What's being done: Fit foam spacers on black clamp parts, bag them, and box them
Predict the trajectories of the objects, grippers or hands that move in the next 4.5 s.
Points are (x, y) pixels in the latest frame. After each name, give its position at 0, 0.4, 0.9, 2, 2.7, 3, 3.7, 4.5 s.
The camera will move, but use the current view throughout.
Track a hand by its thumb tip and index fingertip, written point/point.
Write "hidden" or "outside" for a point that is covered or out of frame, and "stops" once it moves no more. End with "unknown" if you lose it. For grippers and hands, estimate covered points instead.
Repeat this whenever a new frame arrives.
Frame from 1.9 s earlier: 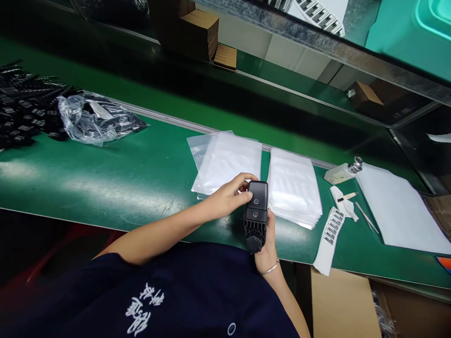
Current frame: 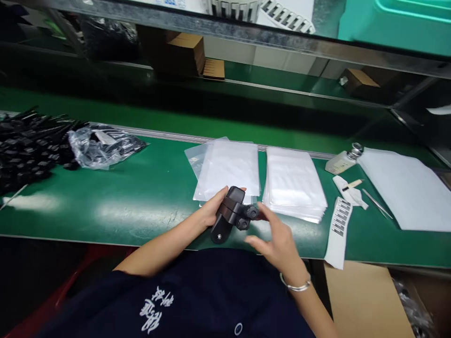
black plastic clamp: (235, 214) (235, 203) (244, 206) (244, 206) (244, 213) stops
white strip of barcode labels: (339, 232) (338, 232) (328, 255) (333, 241) (340, 221) stops
small barcode sticker: hidden hidden hidden (389, 230) (250, 210) (249, 214) stops
left hand: (232, 185)/(245, 190) (236, 184)/(231, 178) (330, 256)/(325, 234) (308, 263)/(325, 240) (238, 204)/(242, 194) (238, 203)/(242, 194) (238, 203)/(242, 193) (241, 225)/(248, 224)
right hand: (251, 233)/(260, 204) (347, 258)/(351, 253) (321, 277)/(324, 266) (352, 235)/(375, 232) (256, 207)/(257, 215) (256, 209)/(256, 217) (255, 210)/(256, 218) (256, 218)/(255, 202)

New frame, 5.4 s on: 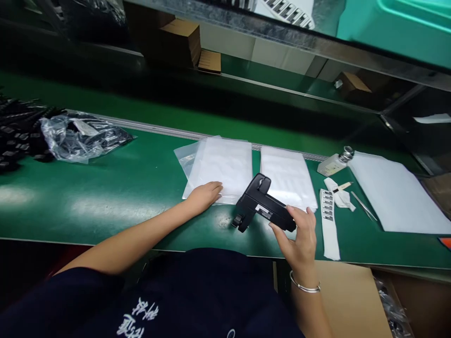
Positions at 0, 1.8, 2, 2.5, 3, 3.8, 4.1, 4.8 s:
black plastic clamp: (261, 206) (284, 219) hidden hidden hidden (253, 235) (242, 221) (220, 196)
small barcode sticker: (264, 212) (294, 217) hidden hidden hidden (258, 232) (245, 218) hidden
clear plastic bag: (221, 169) (222, 174) (221, 174) (213, 183) (219, 202) (221, 211) (219, 210) (248, 242)
left hand: (218, 197)/(223, 191) (215, 196)/(212, 199) (211, 190)/(213, 194) (206, 186)/(204, 191) (223, 213)/(220, 218) (223, 209)/(225, 214) (221, 208)/(228, 203) (248, 231)/(265, 216)
right hand: (273, 223)/(286, 208) (300, 226)/(304, 207) unknown

